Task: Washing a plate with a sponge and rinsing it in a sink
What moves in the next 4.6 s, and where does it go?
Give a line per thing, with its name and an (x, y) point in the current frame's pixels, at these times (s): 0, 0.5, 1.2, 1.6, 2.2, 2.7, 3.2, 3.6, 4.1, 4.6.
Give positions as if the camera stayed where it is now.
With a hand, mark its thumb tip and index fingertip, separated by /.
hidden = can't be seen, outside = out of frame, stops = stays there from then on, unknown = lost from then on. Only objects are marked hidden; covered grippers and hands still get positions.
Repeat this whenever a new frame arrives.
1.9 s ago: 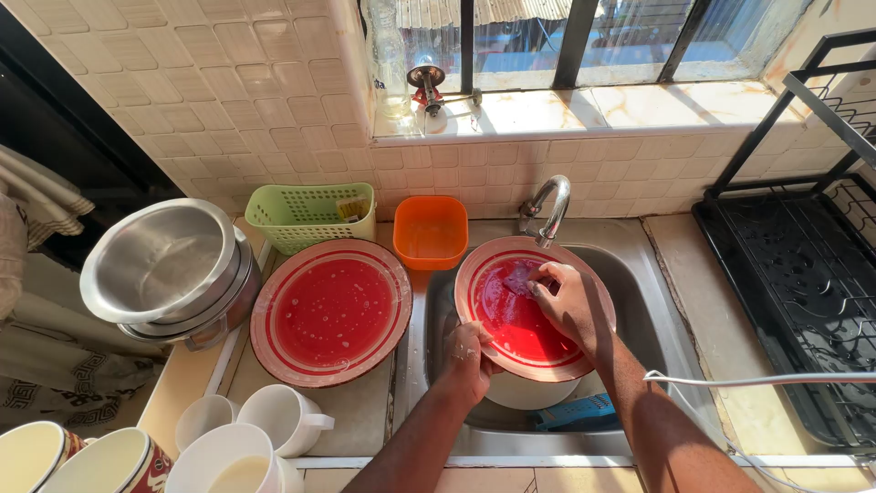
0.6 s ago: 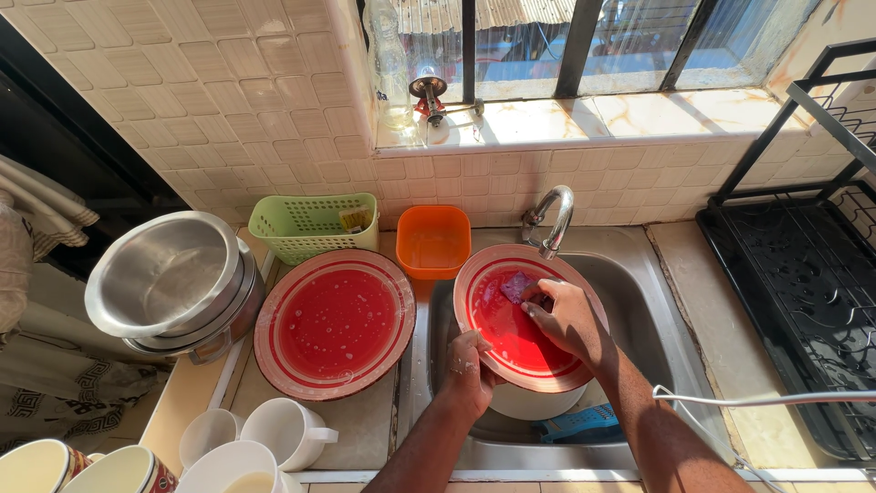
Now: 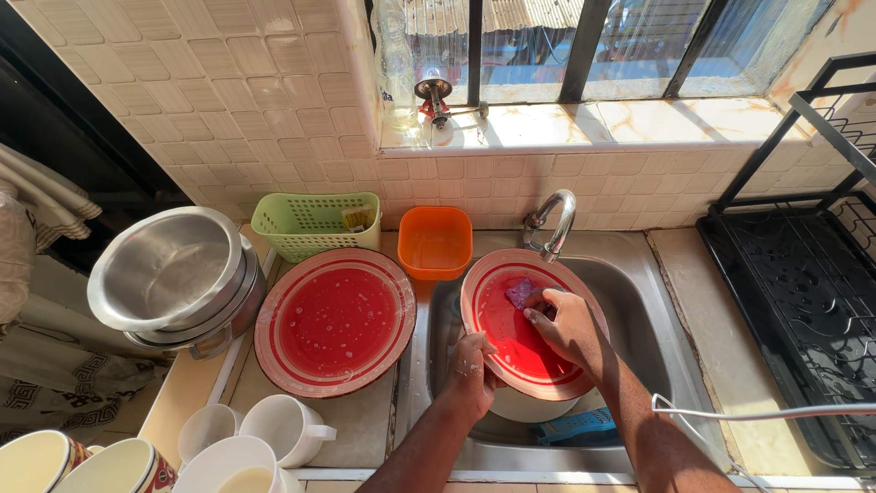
red plate with striped rim: (534, 323) (538, 325) (532, 322) (532, 321) (537, 329) (538, 328) (560, 353) (564, 341) (571, 355) (554, 331)
purple sponge: (524, 294) (526, 294) (509, 332) (567, 323) (493, 342) (574, 325) (558, 285) (489, 323) (556, 285) (492, 324)
left hand: (493, 348)/(495, 324) (497, 347)/(499, 327) (492, 346)/(491, 332) (489, 346)/(488, 335) (479, 306)/(498, 308) (490, 319)/(491, 323) (510, 357)/(515, 344) (514, 363)/(518, 357) (520, 365)/(526, 352) (507, 350)/(523, 337)
right hand: (529, 310)/(524, 309) (531, 309)/(527, 309) (508, 342)/(502, 334) (571, 328)/(564, 323) (503, 362)/(493, 349) (581, 336)/(574, 322) (559, 297)/(555, 277) (505, 344)/(494, 325) (566, 294)/(560, 276) (505, 340)/(491, 322)

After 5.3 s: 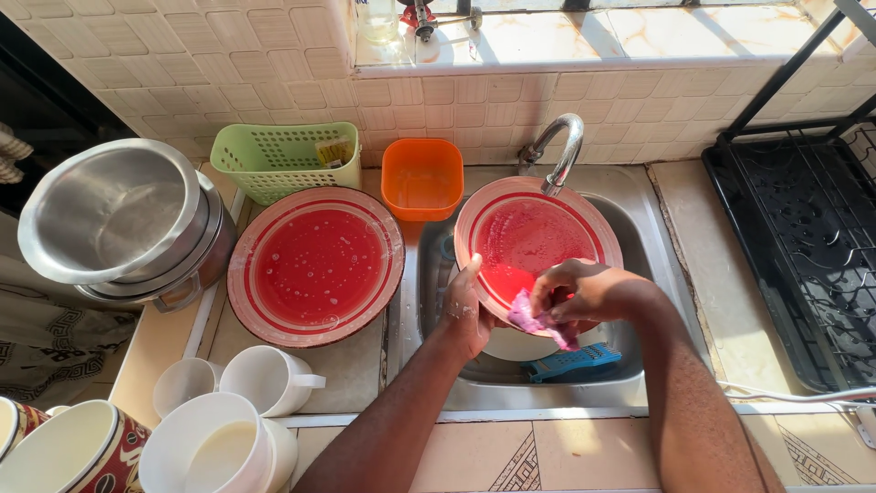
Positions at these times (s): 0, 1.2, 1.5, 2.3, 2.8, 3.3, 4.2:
red plate with striped rim: (538, 255) (547, 265) (533, 257) (528, 255) (559, 285) (571, 296) (553, 277)
purple sponge: (535, 319) (503, 298) (558, 269) (566, 296) (581, 225) (507, 240) (501, 311)
left hand: (479, 255)/(493, 262) (471, 247)/(506, 262) (460, 245)/(491, 258) (456, 236)/(488, 253) (482, 246)/(512, 272) (493, 251)/(525, 279) (477, 247)/(516, 265)
right hand: (554, 331)/(540, 327) (524, 312)/(513, 307) (564, 274)/(554, 266) (572, 297)/(565, 293) (585, 234)/(583, 224) (513, 265)/(507, 240) (503, 321)/(496, 304)

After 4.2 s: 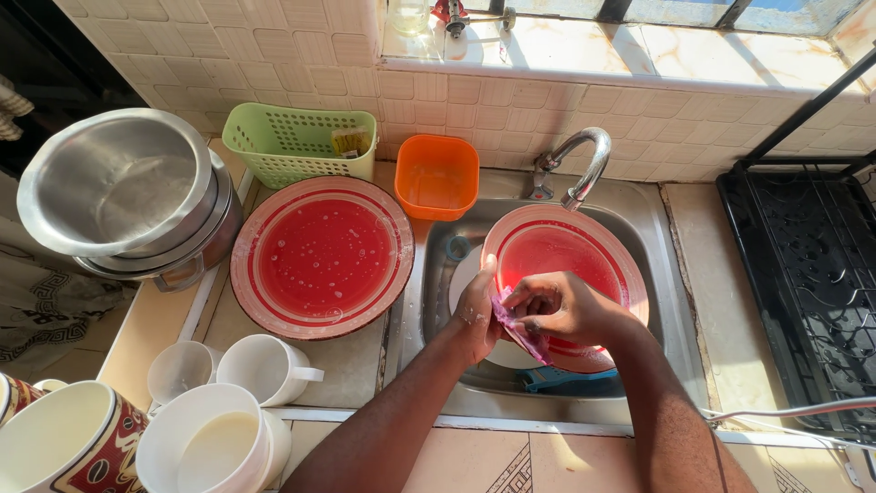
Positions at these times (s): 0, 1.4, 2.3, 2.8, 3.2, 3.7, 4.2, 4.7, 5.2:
red plate with striped rim: (565, 288) (552, 261) (563, 289) (579, 302) (571, 289) (553, 267) (547, 267) (542, 258) (562, 276)
purple sponge: (511, 318) (512, 273) (599, 234) (532, 231) (504, 269) (536, 323) (564, 272) (537, 282) (547, 237)
left hand: (492, 250)/(528, 272) (488, 239)/(509, 252) (494, 249)/(517, 271) (508, 256)/(532, 278) (484, 255)/(535, 265) (480, 240)/(511, 256) (482, 241)/(503, 256) (472, 242)/(497, 252) (497, 248)/(518, 264)
right hand: (512, 327)/(505, 309) (503, 283)/(506, 270) (596, 246)/(591, 232) (531, 265)/(524, 240) (504, 289)/(499, 271) (536, 335)/(529, 324) (566, 283)/(558, 268) (546, 304)/(539, 292) (545, 259)/(539, 248)

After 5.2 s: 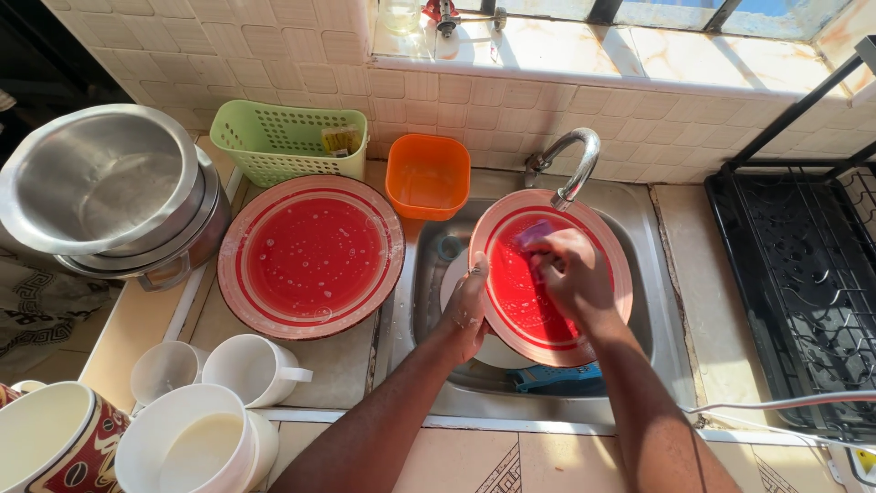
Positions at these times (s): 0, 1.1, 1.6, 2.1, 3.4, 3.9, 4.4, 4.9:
red plate with striped rim: (550, 277) (568, 303) (556, 283) (528, 259) (540, 270) (525, 253) (521, 251) (533, 265)
purple sponge: (535, 238) (550, 222) (491, 270) (536, 309) (482, 276) (559, 256) (551, 277) (487, 292)
left hand: (485, 249)/(506, 266) (496, 256)/(523, 284) (465, 245)/(521, 269) (463, 249)/(479, 254) (458, 244)/(518, 262) (453, 238)/(470, 254) (451, 237)/(473, 250) (467, 234)/(499, 256)
right hand: (534, 260)/(527, 249) (548, 250)/(542, 229) (489, 302)/(483, 282) (540, 323)/(537, 318) (483, 310)/(478, 286) (565, 278)/(558, 252) (562, 300)/(552, 286) (500, 326)/(489, 317)

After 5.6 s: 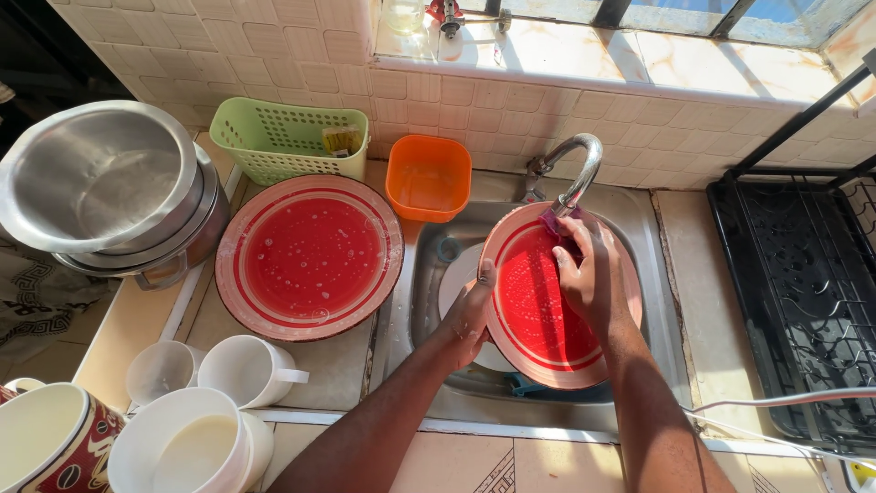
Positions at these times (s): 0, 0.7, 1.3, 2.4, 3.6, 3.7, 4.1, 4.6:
red plate with striped rim: (560, 294) (545, 274) (523, 253) (567, 299) (522, 259) (527, 261) (556, 288) (558, 293)
purple sponge: (558, 220) (493, 267) (537, 288) (500, 244) (511, 298) (496, 294) (503, 247) (573, 216)
left hand: (489, 253)/(517, 276) (475, 247)/(517, 270) (454, 241)/(475, 249) (493, 256)/(524, 274) (463, 242)/(489, 254) (467, 238)/(496, 250) (489, 248)/(519, 269) (486, 254)/(515, 279)
right hand: (558, 250)/(560, 219) (491, 299)/(484, 281) (552, 311)/(536, 297) (503, 282)/(494, 262) (527, 315)/(511, 306) (508, 311)/(496, 302) (510, 281)/(498, 266) (569, 248)/(572, 224)

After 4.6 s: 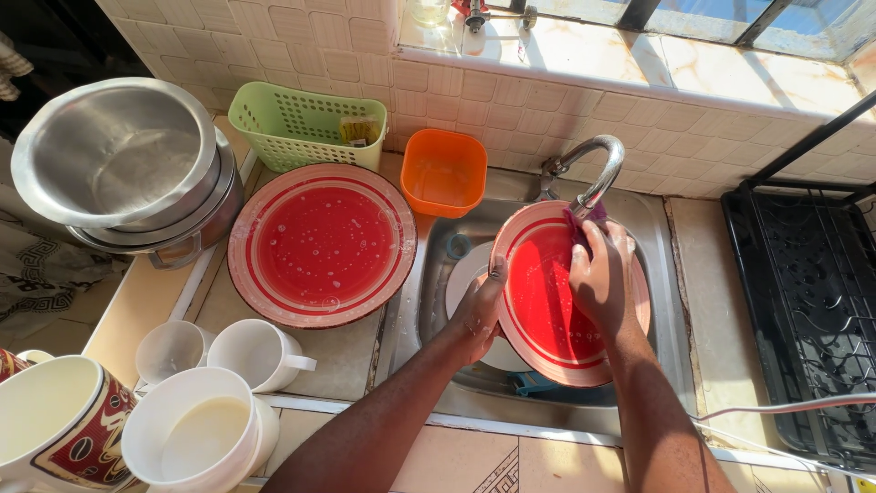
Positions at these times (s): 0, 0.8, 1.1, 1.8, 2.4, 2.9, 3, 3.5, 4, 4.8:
red plate with striped rim: (569, 293) (539, 254) (535, 256) (567, 283) (536, 252) (554, 270) (559, 277) (551, 271) (547, 261) (541, 262)
purple sponge: (586, 218) (504, 279) (564, 259) (499, 250) (555, 287) (623, 241) (638, 241) (620, 258) (611, 255) (610, 258)
left hand: (500, 250)/(526, 277) (468, 229)/(498, 255) (468, 234)/(495, 253) (489, 244)/(527, 270) (466, 238)/(488, 248) (488, 239)/(513, 257) (488, 241)/(514, 263) (471, 244)/(505, 242) (468, 242)/(499, 239) (453, 240)/(497, 245)
right hand: (581, 249)/(584, 225) (503, 304)/(509, 299) (568, 274)/(568, 269) (506, 294)/(499, 265) (578, 312)/(564, 304) (624, 259)/(623, 243) (629, 257)/(626, 240) (609, 250)/(601, 263) (601, 252)/(591, 251) (598, 258)/(589, 243)

